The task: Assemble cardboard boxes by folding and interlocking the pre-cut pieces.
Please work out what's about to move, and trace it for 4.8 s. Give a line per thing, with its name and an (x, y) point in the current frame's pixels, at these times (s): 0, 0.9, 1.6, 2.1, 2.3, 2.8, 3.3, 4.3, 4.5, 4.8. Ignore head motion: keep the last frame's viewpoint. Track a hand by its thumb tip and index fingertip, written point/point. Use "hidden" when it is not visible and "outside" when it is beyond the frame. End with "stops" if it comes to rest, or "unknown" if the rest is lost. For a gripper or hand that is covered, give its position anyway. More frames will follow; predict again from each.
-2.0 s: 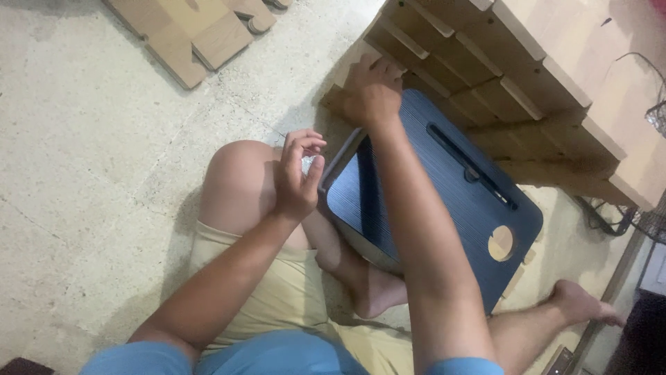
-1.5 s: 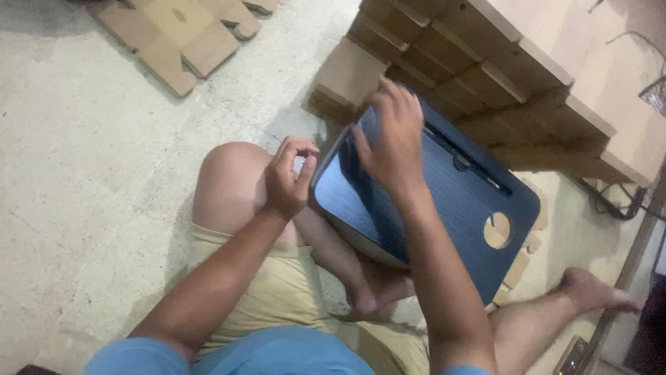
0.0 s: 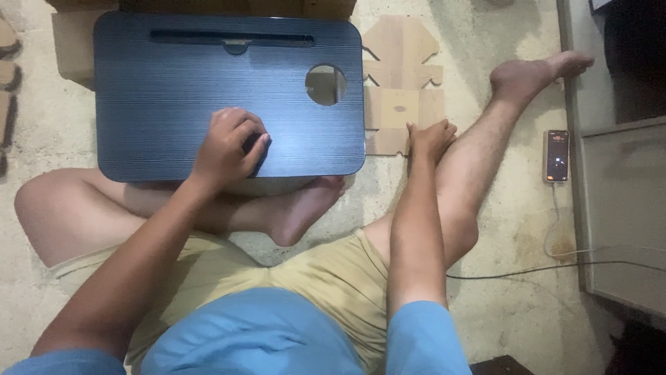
die-cut cardboard box blank: (402, 89) (423, 101) (225, 115) (234, 117) (233, 118) (221, 116) stops
left hand: (266, 136)/(263, 138) (264, 155)/(256, 158) (278, 160)/(284, 125) (284, 162)/(296, 128) (284, 162)/(301, 127) (275, 148)/(282, 104) (277, 133)/(285, 105) (298, 160)/(311, 127) (311, 167)/(322, 140) (308, 163)/(317, 143)
right hand: (408, 124)/(443, 123) (411, 132)/(405, 140) (277, 192)/(281, 185) (312, 171)/(349, 151) (315, 168)/(353, 149) (270, 183)/(290, 138) (268, 200)/(292, 141) (327, 164)/(331, 141) stops

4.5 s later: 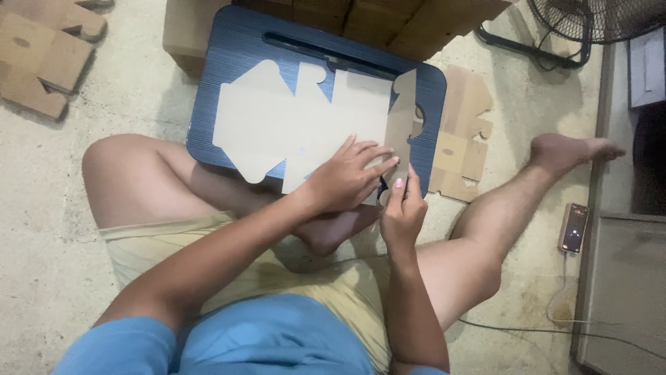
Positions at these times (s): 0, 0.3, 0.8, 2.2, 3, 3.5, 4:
die-cut cardboard box blank: (314, 129) (313, 130) (314, 128) (316, 128) (315, 129) (318, 129) (341, 146)
left hand: (379, 185)/(396, 160) (379, 181)/(391, 163) (391, 164)/(392, 161) (355, 171)/(364, 142) (355, 173)/(355, 142) (356, 169)/(369, 135) (326, 162)/(333, 134)
right hand: (401, 185)/(404, 164) (402, 184)/(404, 163) (397, 181)/(397, 159) (378, 186)/(383, 152) (349, 121)/(376, 82) (348, 195)/(379, 155) (433, 177)/(434, 164)

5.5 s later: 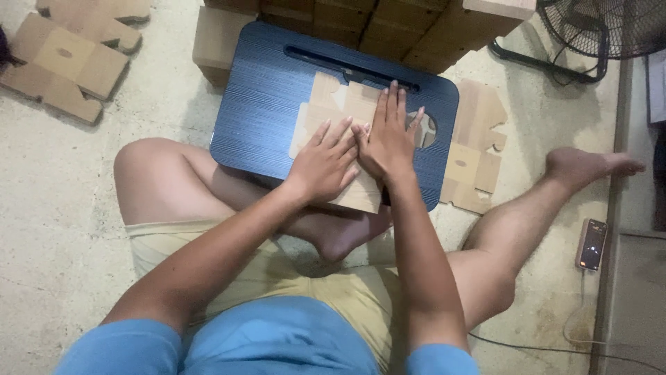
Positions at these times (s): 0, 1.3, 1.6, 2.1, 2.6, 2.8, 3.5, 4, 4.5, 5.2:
die-cut cardboard box blank: (349, 138) (362, 146) (367, 149) (357, 144) (360, 144) (371, 144) (395, 145) (393, 147) (378, 152) (373, 148)
left hand: (361, 173)/(362, 142) (405, 171)/(403, 140) (407, 203)/(403, 170) (309, 137)/(281, 106) (298, 99)/(305, 108) (348, 138)/(340, 141) (370, 195)/(376, 148) (388, 181)/(375, 146) (368, 184)/(354, 132) (359, 174)/(343, 129)
right hand: (356, 127)/(383, 93) (423, 168)/(407, 143) (420, 173)/(443, 148) (393, 168)/(392, 144) (391, 169)/(391, 145) (382, 174)/(384, 149) (397, 196)/(408, 173) (384, 175)/(392, 145) (374, 179)/(380, 147) (366, 178)/(379, 145)

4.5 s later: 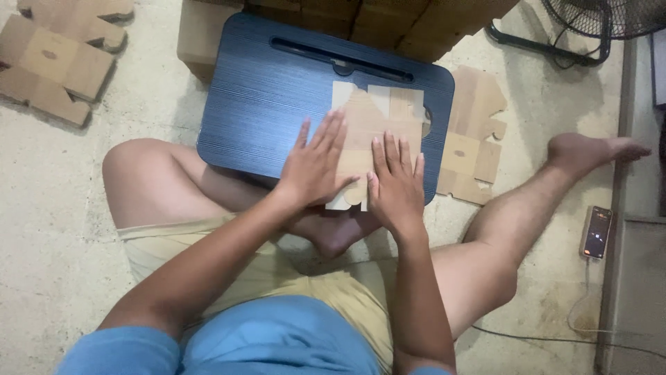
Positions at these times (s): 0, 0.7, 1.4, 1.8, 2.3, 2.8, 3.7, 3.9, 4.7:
die-cut cardboard box blank: (373, 144) (367, 140) (338, 132) (329, 133) (316, 134) stops
left hand: (363, 177)/(347, 124) (353, 168)/(335, 122) (358, 203)/(348, 169) (374, 177)/(387, 145) (361, 172)/(362, 140) (376, 171)/(389, 145) (374, 174)/(389, 146) (374, 175)/(389, 151) (346, 158)/(355, 130)
right hand: (369, 173)/(374, 139) (360, 171)/(373, 137) (401, 175)/(429, 133) (402, 172)/(428, 132) (411, 186)/(389, 157) (406, 184)/(394, 174) (385, 164)/(409, 129) (386, 165)/(409, 133) (349, 214)/(361, 166)

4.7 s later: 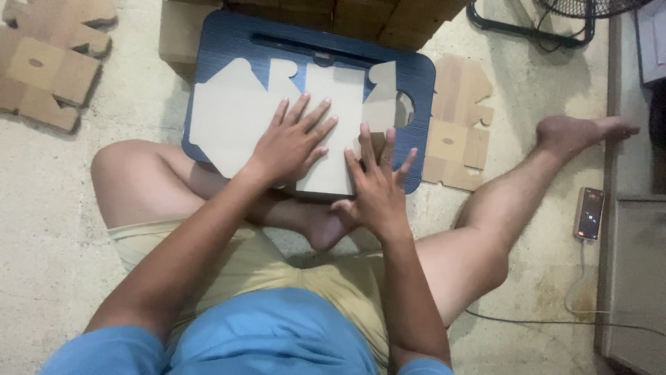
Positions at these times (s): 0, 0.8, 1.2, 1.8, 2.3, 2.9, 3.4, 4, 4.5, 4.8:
left hand: (329, 148)/(337, 120) (325, 151)/(333, 120) (327, 150)/(335, 127) (327, 153)/(334, 130) (328, 152)/(320, 102) (326, 153)/(328, 122) (270, 141)/(274, 126) (275, 147)/(273, 115) (269, 132)/(276, 121) (275, 142)/(276, 122)
right hand: (336, 205)/(345, 156) (342, 162)/(365, 132) (345, 157)/(365, 131) (347, 124)/(360, 78) (334, 143)/(341, 123) (344, 148)/(340, 121) (277, 196)/(269, 154) (294, 148)/(302, 124) (280, 108)/(288, 79) (299, 103)/(305, 56)

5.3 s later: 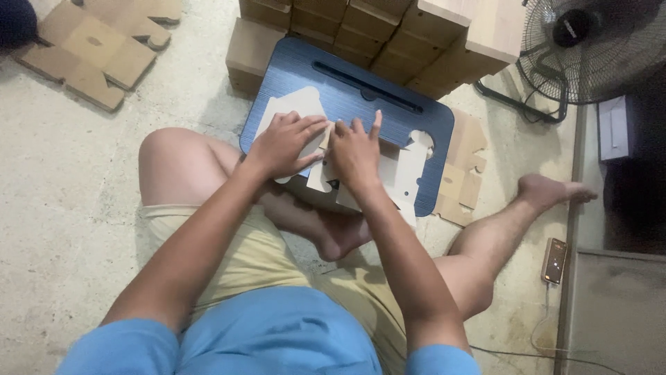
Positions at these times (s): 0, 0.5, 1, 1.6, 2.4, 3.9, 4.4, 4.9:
die-cut cardboard box blank: (339, 152) (341, 150) (340, 156) (343, 160) (343, 157) (347, 145) stops
left hand: (323, 155)/(327, 125) (294, 141)/(300, 131) (289, 143)/(289, 134) (290, 141)/(291, 121) (280, 135)/(280, 104) (369, 185)/(372, 184) (375, 175)/(376, 179) (381, 176)/(386, 179)
right hand: (332, 152)/(332, 137) (336, 127)/(334, 120) (308, 111)/(312, 94) (301, 131)/(301, 125) (292, 154)/(294, 135) (402, 201)/(406, 202) (393, 185)/(398, 187) (386, 175)/(393, 180)

